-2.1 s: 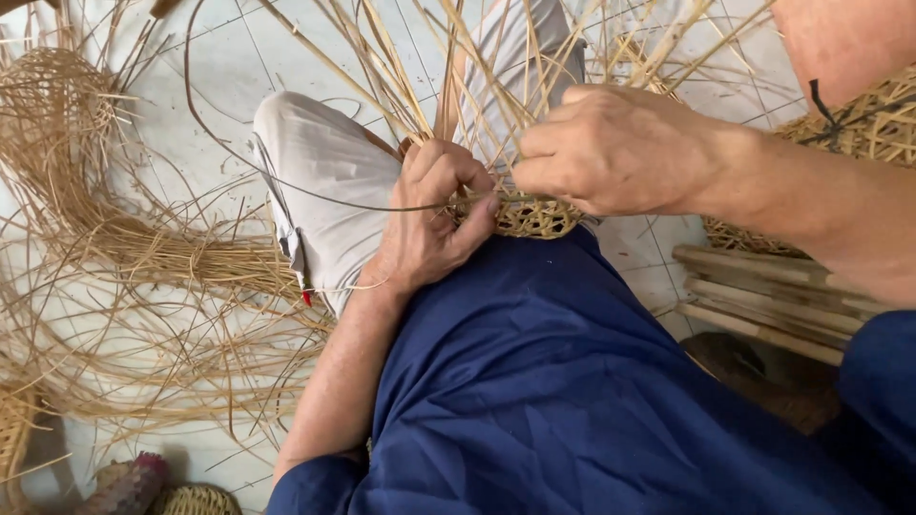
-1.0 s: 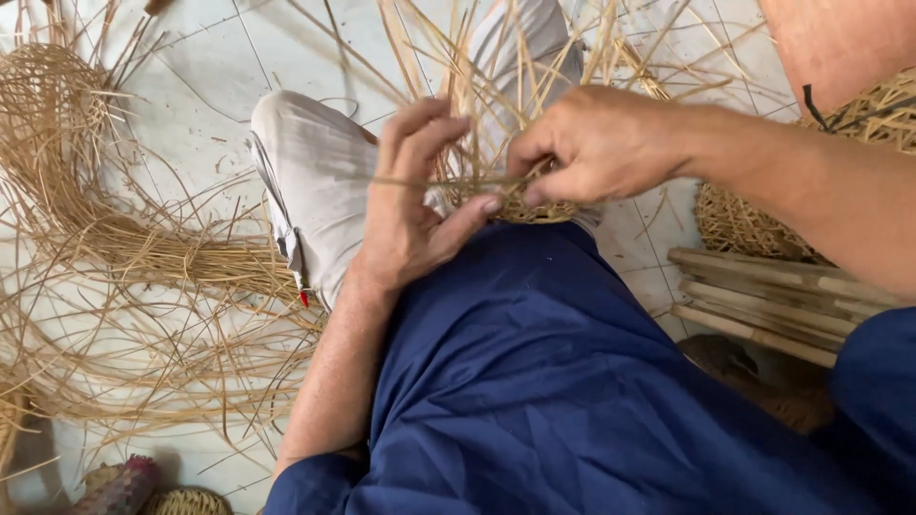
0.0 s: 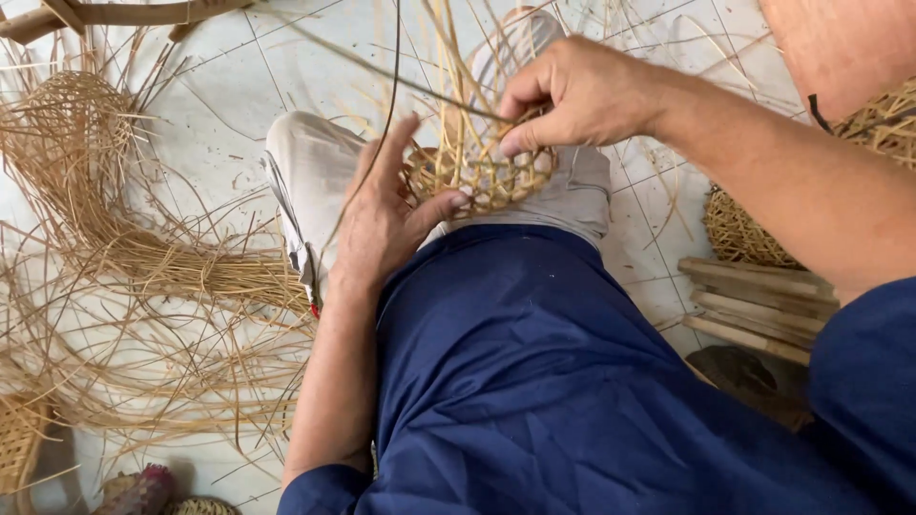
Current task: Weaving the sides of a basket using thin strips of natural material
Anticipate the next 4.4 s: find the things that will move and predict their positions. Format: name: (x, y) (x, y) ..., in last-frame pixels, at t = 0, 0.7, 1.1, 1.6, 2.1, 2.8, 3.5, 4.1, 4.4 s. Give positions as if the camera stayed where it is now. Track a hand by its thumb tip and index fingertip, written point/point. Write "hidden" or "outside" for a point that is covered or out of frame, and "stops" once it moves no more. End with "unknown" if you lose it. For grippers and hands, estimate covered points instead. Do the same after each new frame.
small unfinished woven basket: (479, 175) (497, 167) (496, 176) (471, 201) (474, 170) (460, 120) (425, 169) (428, 215) (433, 219)
long dark green weaving strip: (379, 72) (357, 227) (246, 217) (452, 184) (375, 112) (327, 175) (298, 239) (304, 251) (314, 266)
left hand: (464, 197)/(412, 115) (439, 224)/(417, 160) (423, 307)/(425, 255) (488, 250)/(402, 143) (416, 181)/(377, 128) (398, 174)/(371, 100) (332, 132)/(376, 92) (346, 158)/(432, 125) (370, 160)/(437, 129)
right hand: (508, 156)/(508, 148) (535, 211)/(535, 211) (534, 189)/(521, 198) (515, 211)/(492, 208) (510, 232)/(495, 223) (507, 192)/(498, 186) (463, 244)/(484, 250) (489, 289)/(473, 275) (482, 291)/(475, 279)

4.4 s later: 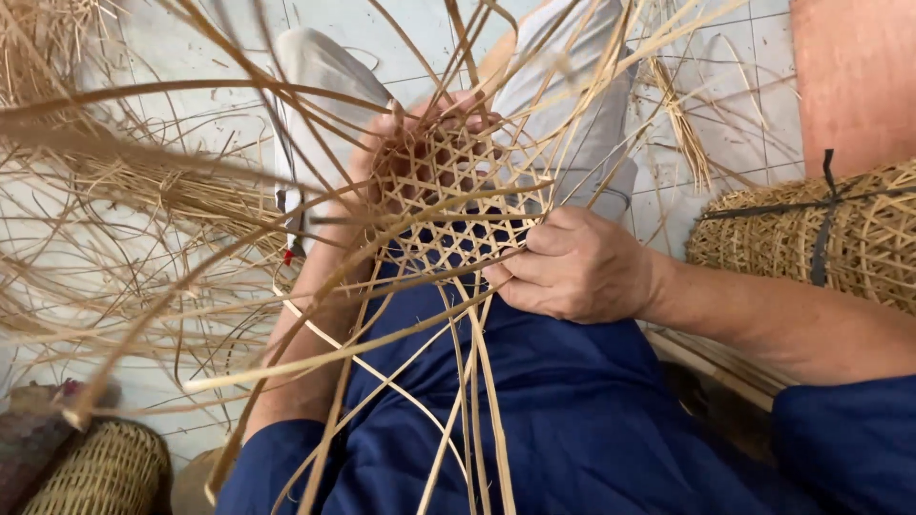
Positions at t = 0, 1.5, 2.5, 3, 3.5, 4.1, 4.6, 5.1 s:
small unfinished woven basket: (458, 193) (458, 198) (475, 145) (502, 219) (527, 170) (547, 183) stops
long dark green weaving strip: (322, 219) (334, 170) (378, 206) (462, 219) (430, 67) (415, 37) (397, 24) (412, 2)
left hand: (399, 109)/(475, 92) (369, 91)/(483, 101) (381, 76)/(479, 65) (420, 181)/(407, 176) (456, 245)/(434, 169) (529, 189)/(549, 151) (540, 158)/(541, 122) (530, 122)/(536, 110)
right hand: (505, 287)/(495, 270) (486, 270)/(511, 278) (495, 237)/(534, 254) (550, 242)/(547, 244) (600, 141)/(596, 127) (552, 172)/(558, 167) (562, 146)/(553, 157) (555, 155)/(535, 162)

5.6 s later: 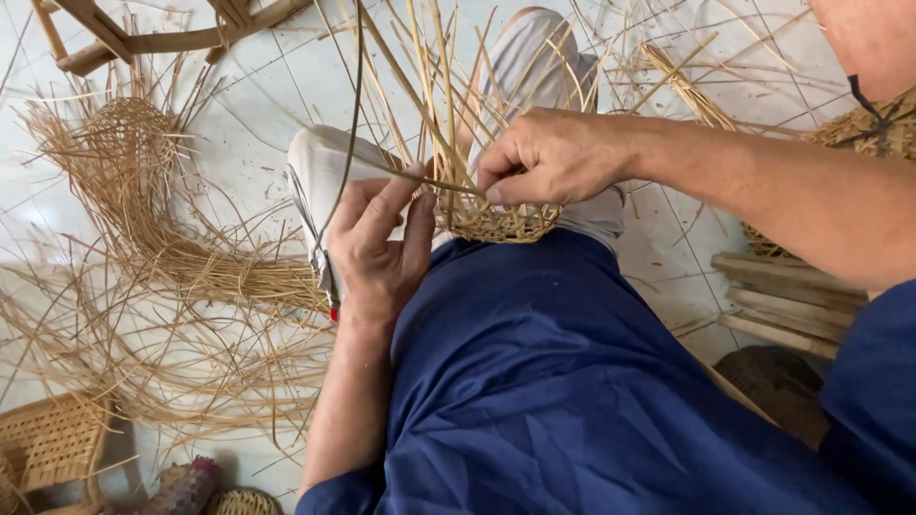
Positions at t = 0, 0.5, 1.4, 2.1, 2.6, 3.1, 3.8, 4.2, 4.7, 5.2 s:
long dark green weaving strip: (355, 107) (343, 142) (327, 179) (457, 213) (324, 137) (319, 145) (305, 138) (296, 150) (261, 178) (292, 136)
left hand: (429, 193)/(420, 162) (426, 171)/(414, 171) (310, 170)/(320, 213) (486, 229)/(464, 200) (478, 227)/(476, 196) (490, 229)/(460, 224) (467, 212)/(460, 202) (475, 206)/(470, 203) (484, 206)/(460, 212) (474, 191)/(486, 170)
right hand: (488, 196)/(495, 216) (480, 208)/(519, 208) (489, 216)/(498, 228) (503, 213)/(512, 226) (506, 225)/(513, 230) (497, 232)/(509, 236) (499, 216)/(519, 225) (517, 208)/(538, 213) (513, 205)/(543, 201) (520, 207)/(540, 192)

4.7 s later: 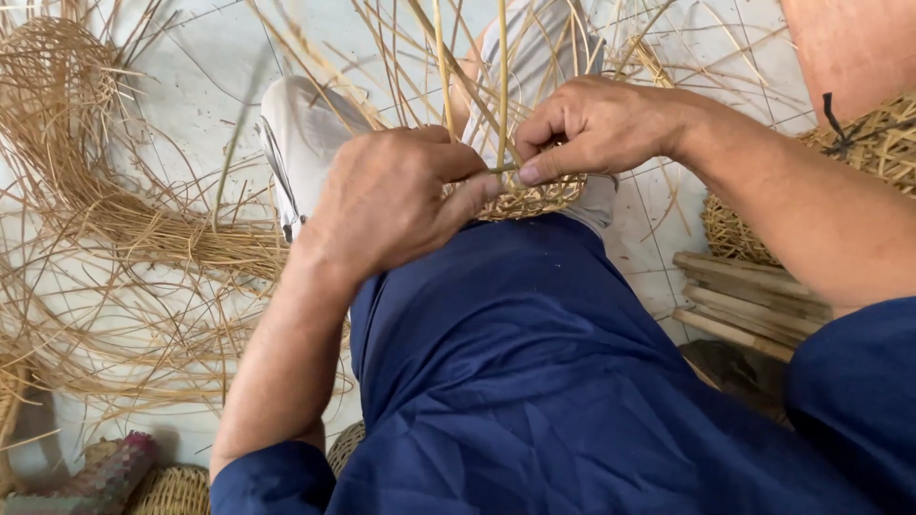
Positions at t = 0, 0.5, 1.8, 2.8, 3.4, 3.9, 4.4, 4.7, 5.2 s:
long dark green weaving strip: (243, 122) (284, 76) (273, 61) (285, 81) (285, 83) (280, 82) (294, 85) (297, 96) (310, 90)
left hand: (498, 179)/(469, 184) (487, 163)/(502, 140) (489, 169)/(503, 142) (495, 179)/(510, 165) (527, 214)/(518, 166) (532, 211)/(522, 165) (543, 212)/(529, 169) (543, 214)/(523, 163) (494, 173)/(453, 162)
right hand: (521, 183)/(551, 181) (528, 186)/(549, 171) (532, 163)/(537, 169) (538, 170)/(580, 178) (538, 172)/(536, 187) (593, 161)/(558, 139) (561, 183)/(530, 139) (564, 182)/(553, 158) (536, 169)/(551, 184)

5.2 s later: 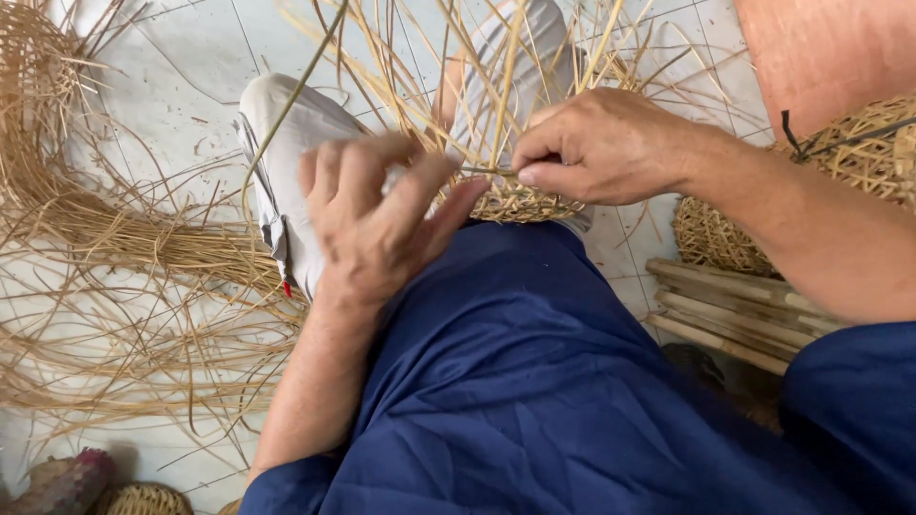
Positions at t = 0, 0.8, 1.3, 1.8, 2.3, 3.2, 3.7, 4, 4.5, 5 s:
long dark green weaving strip: (301, 86) (387, 128) (367, 143) (322, 234) (420, 197) (339, 155) (333, 158) (339, 161) (342, 162) (348, 168)
left hand: (489, 174)/(449, 161) (493, 151)/(462, 159) (499, 163)/(497, 171) (462, 196)/(428, 194) (433, 214)/(464, 203) (533, 217)/(469, 175) (513, 204)/(469, 178) (512, 206)/(465, 177) (495, 191)/(489, 187) (490, 178)/(481, 181)
right hand: (526, 172)/(539, 187) (522, 183)/(518, 185) (516, 189)/(542, 191) (528, 190)/(531, 199) (523, 203)/(513, 205) (533, 189)/(537, 198) (512, 188)/(522, 192) (511, 188)/(515, 194) (521, 193)/(523, 196) (496, 208)/(518, 186)

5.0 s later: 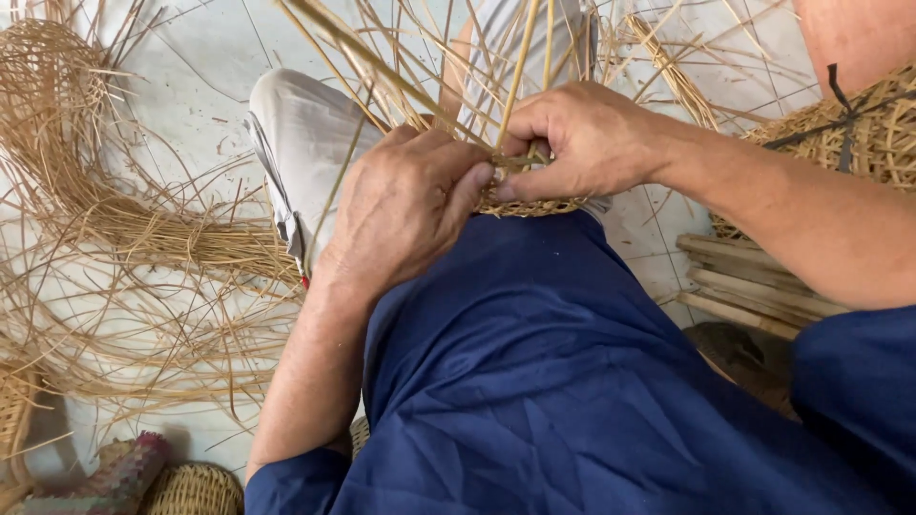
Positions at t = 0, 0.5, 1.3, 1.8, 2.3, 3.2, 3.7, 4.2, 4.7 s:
long dark green weaving strip: (343, 164) (311, 160) (307, 148) (314, 148) (316, 148) (318, 148) (326, 155) (338, 155) (336, 160)
left hand: (485, 167)/(478, 170) (484, 178)/(484, 162) (484, 161)/(487, 145) (488, 161)/(489, 138) (501, 201)/(493, 169) (508, 200)/(499, 166) (508, 206)/(500, 148) (519, 203)/(509, 144) (518, 206)/(489, 150)
right hand: (500, 196)/(523, 171) (507, 197)/(520, 160) (498, 158)/(525, 158) (501, 147)/(523, 170) (515, 162)/(533, 176) (499, 160)/(525, 156) (510, 143)/(525, 164) (655, 90)/(676, 92) (553, 201)/(518, 166)

